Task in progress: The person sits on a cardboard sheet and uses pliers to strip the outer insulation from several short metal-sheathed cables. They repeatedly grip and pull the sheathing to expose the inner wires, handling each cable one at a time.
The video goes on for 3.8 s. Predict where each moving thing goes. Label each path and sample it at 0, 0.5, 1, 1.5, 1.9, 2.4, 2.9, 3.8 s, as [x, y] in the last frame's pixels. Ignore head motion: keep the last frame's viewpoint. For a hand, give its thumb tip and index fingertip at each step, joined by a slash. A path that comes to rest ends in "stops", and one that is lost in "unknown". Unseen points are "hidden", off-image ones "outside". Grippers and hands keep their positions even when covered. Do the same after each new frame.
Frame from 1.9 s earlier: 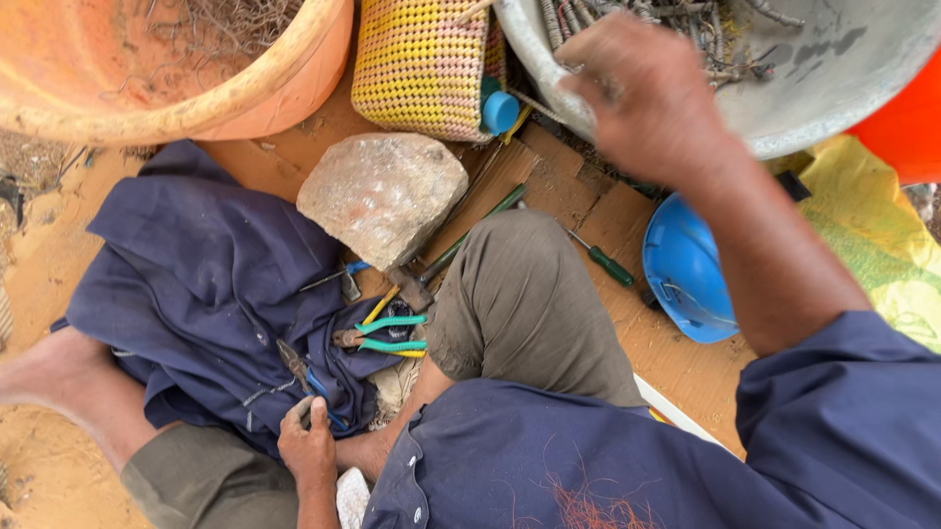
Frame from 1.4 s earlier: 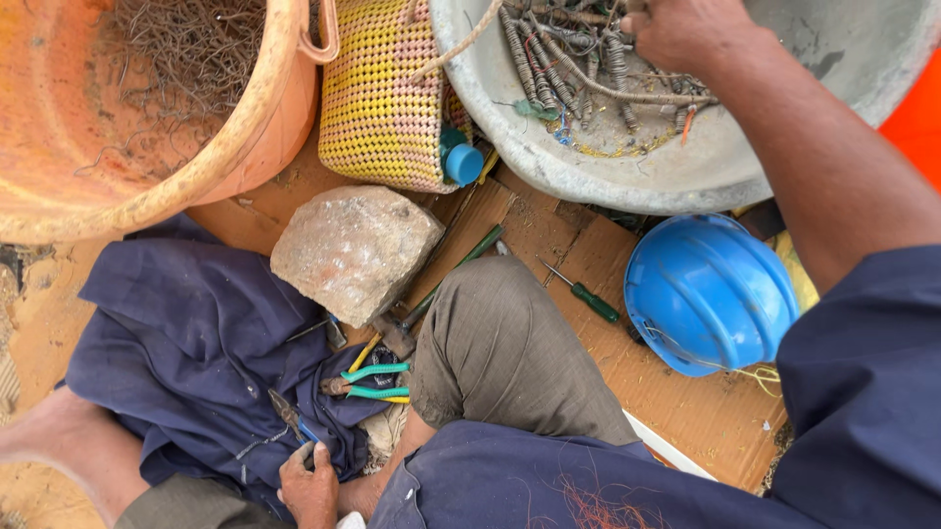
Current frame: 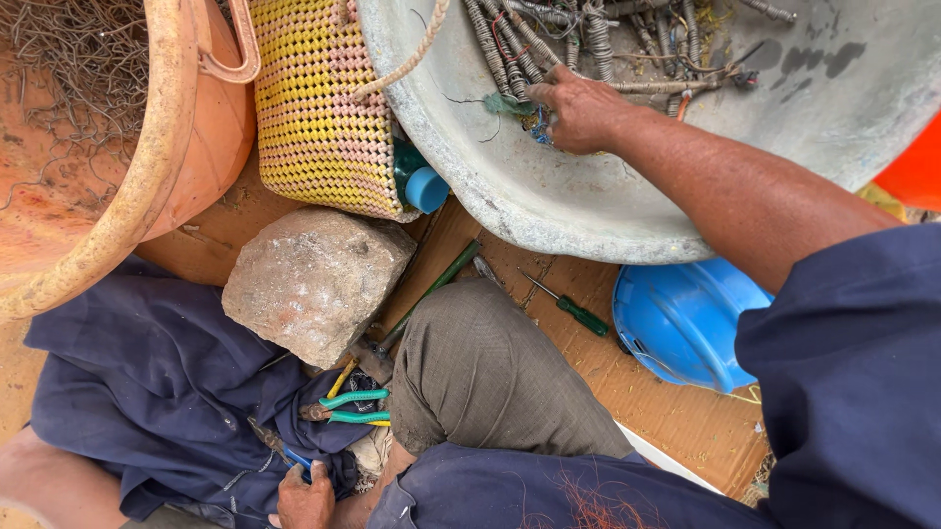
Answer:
wire-wrapped cable piece: [598, 41] [598, 41] [598, 41] [598, 41] [598, 41] [598, 41] [615, 15] [555, 55]
left hand: [319, 456]/[294, 461] [320, 453]/[297, 458] [326, 452]/[309, 456] [327, 451]/[306, 455] [326, 444]/[304, 447] [325, 447]/[301, 449] [338, 441]/[314, 444] [328, 459]/[311, 461]
right hand: [559, 129]/[536, 94] [576, 141]/[541, 105] [578, 140]/[541, 106] [578, 132]/[544, 100] [566, 130]/[551, 105] [556, 116]/[573, 111] [600, 52]/[634, 41] [560, 9]/[536, 30]

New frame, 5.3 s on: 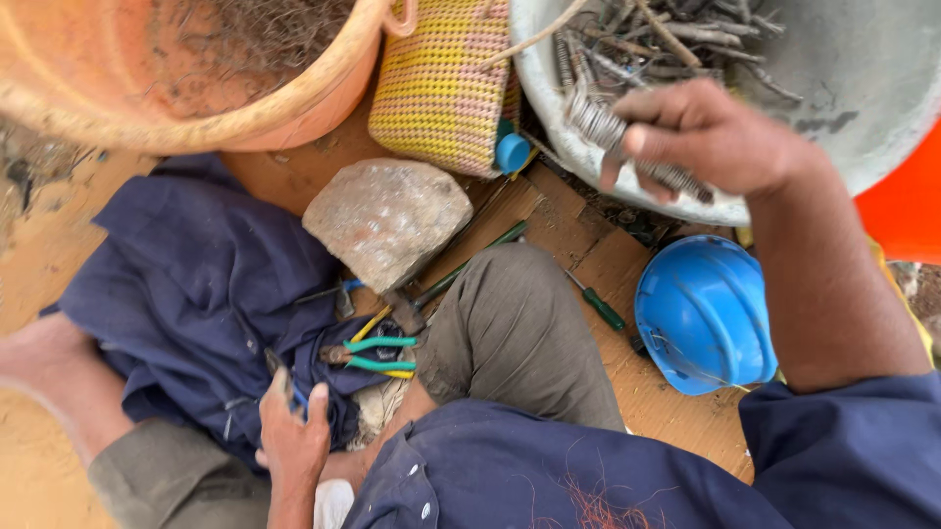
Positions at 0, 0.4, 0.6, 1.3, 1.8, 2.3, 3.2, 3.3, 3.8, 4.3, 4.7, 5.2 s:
wire-wrapped cable piece: [635, 147] [381, 366] [376, 377] [312, 371] [292, 369] [243, 384] [272, 411] [275, 413] [327, 396] [365, 403] [310, 377] [302, 358]
green-handled pliers: [365, 354] [365, 354] [365, 354] [392, 280] [416, 279] [433, 311] [392, 391] [397, 387] [415, 376] [381, 338] [425, 335] [426, 290]
left hand: [323, 384]/[281, 364] [408, 376]/[379, 310] [411, 369]/[382, 304] [373, 380]/[372, 359] [371, 378]/[356, 369] [333, 378]/[318, 368] [344, 397]/[317, 374] [344, 397]/[319, 377] [387, 388]/[345, 395] [384, 414]/[383, 406] [366, 391]/[369, 381] [370, 347]/[384, 347]
right hand: [626, 140]/[589, 133] [438, 328]/[410, 311] [431, 340]/[405, 327] [435, 282]/[424, 251] [429, 279]/[447, 270] [460, 312]/[456, 310] [450, 391]/[455, 383] [453, 392]/[456, 379] [459, 397]/[466, 367] [430, 302]/[423, 302] [473, 327]/[458, 321] [457, 303]/[448, 277]

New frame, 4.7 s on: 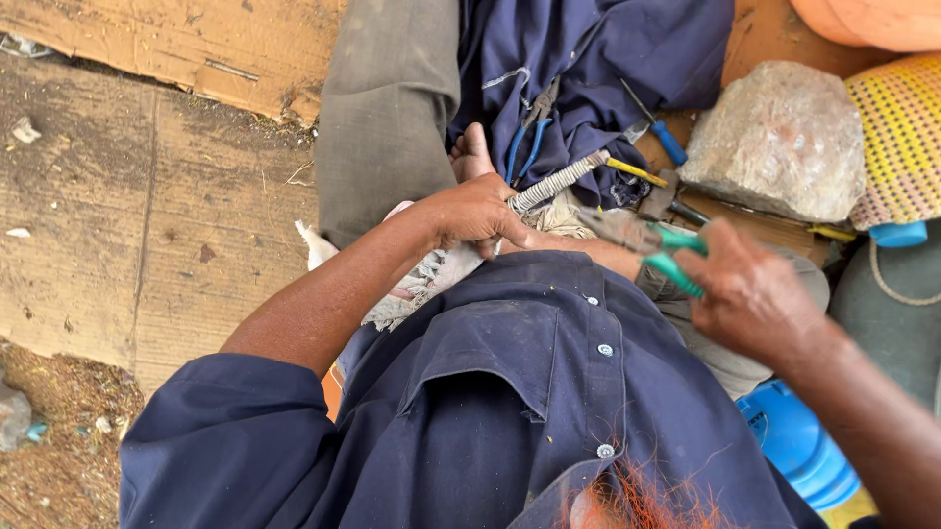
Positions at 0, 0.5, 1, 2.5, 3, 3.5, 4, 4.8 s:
wire-wrapped cable piece: [551, 185] [547, 161] [560, 161] [636, 217] [610, 234] [634, 219] [625, 194] [624, 215]
green-handled pliers: [654, 245] [612, 203] [636, 195] stops
left hand: [524, 236]/[516, 228] [561, 206]/[551, 213] [584, 193]/[594, 171] [604, 235]/[599, 250] [601, 235]/[608, 260] [617, 235]/[591, 231] [615, 216]/[585, 223] [593, 237]/[587, 217]
right hand: [694, 276]/[681, 260] [615, 236]/[628, 210] [584, 220]/[568, 203] [608, 241]/[603, 238] [620, 251]/[608, 247] [626, 243]/[622, 258] [632, 232]/[644, 218] [682, 210]/[673, 183]

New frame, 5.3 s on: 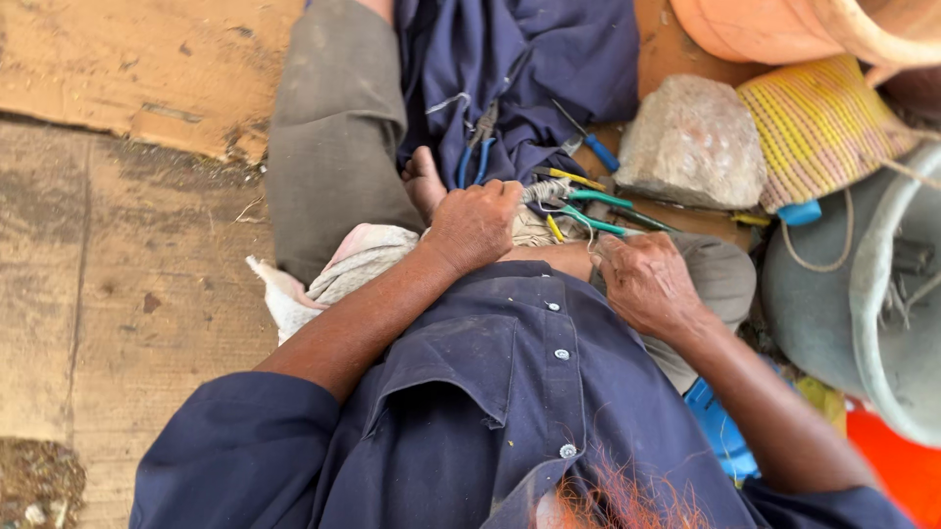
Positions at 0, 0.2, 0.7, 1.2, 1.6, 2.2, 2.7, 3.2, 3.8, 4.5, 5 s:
wire-wrapped cable piece: [535, 193] [525, 189] [499, 179] [553, 193] [542, 194] [499, 170] [497, 161] [503, 156] [502, 147] [508, 155] [504, 161]
green-handled pliers: [579, 206] [579, 206] [579, 206] [579, 206] [566, 197] [595, 199] [563, 218] [567, 226] [565, 223] stops
left hand: [506, 213]/[505, 205] [490, 250]/[491, 230] [500, 192]/[489, 187] [550, 211]/[541, 207] [538, 223]/[532, 215] [494, 176]/[507, 169] [501, 171]/[504, 153] [520, 178]/[523, 168] [506, 161]/[525, 163] [519, 171]/[524, 157] [515, 178]/[521, 172]
right hand: [604, 262]/[611, 261] [741, 144]/[736, 135] [659, 162]/[652, 179] [621, 160]/[617, 159] [572, 211]/[574, 199] [599, 245]/[581, 211] [568, 256]/[547, 229] [581, 246]/[552, 240] [587, 248]/[557, 243] [579, 244]/[561, 244] [581, 245]/[558, 255]

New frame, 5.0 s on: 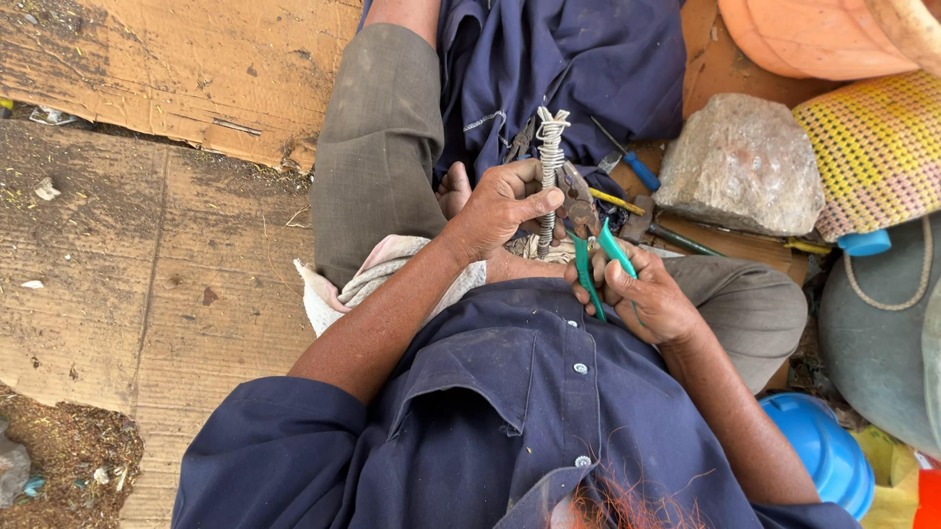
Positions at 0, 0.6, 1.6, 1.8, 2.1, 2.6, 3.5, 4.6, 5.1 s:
wire-wrapped cable piece: [548, 176] [546, 179] [581, 232] [565, 192] [547, 174] [542, 151] [530, 136] [570, 200] [574, 200]
green-handled pliers: [593, 240] [595, 240] [643, 219] [640, 248] [665, 264] [630, 254] [645, 276] [672, 271] [641, 253]
thin wire strand: hidden hidden [577, 199] [576, 201] [575, 206] [564, 186] [566, 193] [583, 220] [580, 230]
left hand: [557, 194]/[565, 188] [557, 193]/[553, 194] [533, 235]/[535, 224] [522, 203]/[523, 196] [514, 192]/[507, 189] [526, 170]/[507, 167] [511, 159]/[497, 158] [570, 220]/[555, 205] [583, 219]/[550, 212]
right hand: [618, 265]/[594, 273] [591, 277]/[589, 284] [652, 262]/[671, 268] [637, 278]/[645, 281] [667, 309]/[674, 309] [628, 287]/[642, 291] [641, 317]/[646, 312] [587, 250]/[596, 236] [576, 260]/[590, 258]

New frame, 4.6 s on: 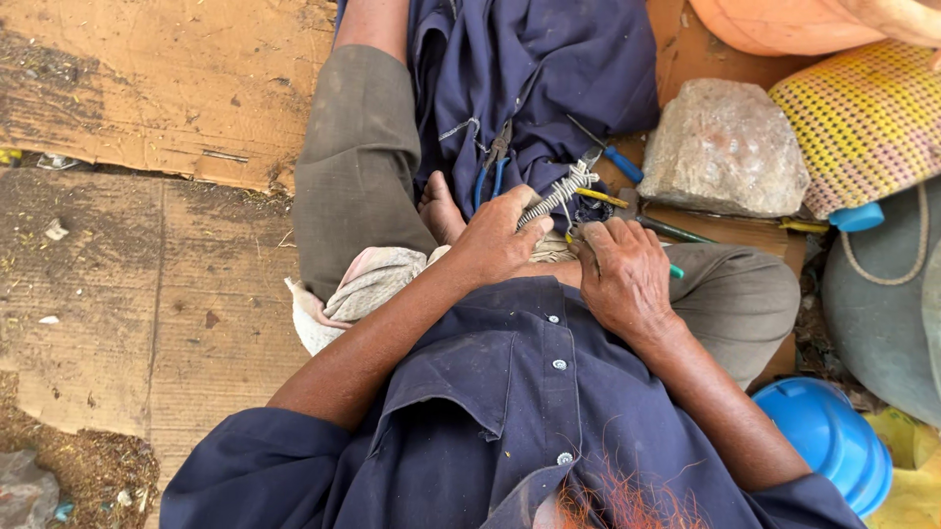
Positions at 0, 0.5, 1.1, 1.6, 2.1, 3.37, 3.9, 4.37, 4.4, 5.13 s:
wire-wrapped cable piece: [553, 198] [560, 198] [567, 220] [563, 226] [554, 209] [534, 228] [538, 233] [524, 222] [524, 221] [527, 199]
green-handled pliers: [654, 262] [620, 246] [620, 246] [620, 246] [620, 246] [620, 246] [620, 246] [620, 246] [620, 246] [611, 245]
thin wire strand: [568, 217] [566, 227] [572, 254] [577, 273] [572, 257] [581, 266] [564, 275] [788, 216] [838, 177] hidden
left hand: [554, 218]/[540, 205] [569, 217]/[537, 212] [552, 240]/[538, 223] [560, 240]/[565, 229] [553, 223]/[555, 214] [537, 238]/[537, 216] [540, 249]/[539, 213] [530, 237]/[521, 219] [529, 236]/[521, 218] [524, 218]/[536, 203]
right hand: [575, 246]/[582, 232] [563, 258]/[576, 255] [607, 203]/[609, 204] [606, 275]/[607, 276] [580, 278]/[598, 279] [605, 285]/[614, 292] [596, 297]/[606, 315] [815, 122]/[821, 114] [874, 81]/[893, 55] [603, 269]/[629, 231]

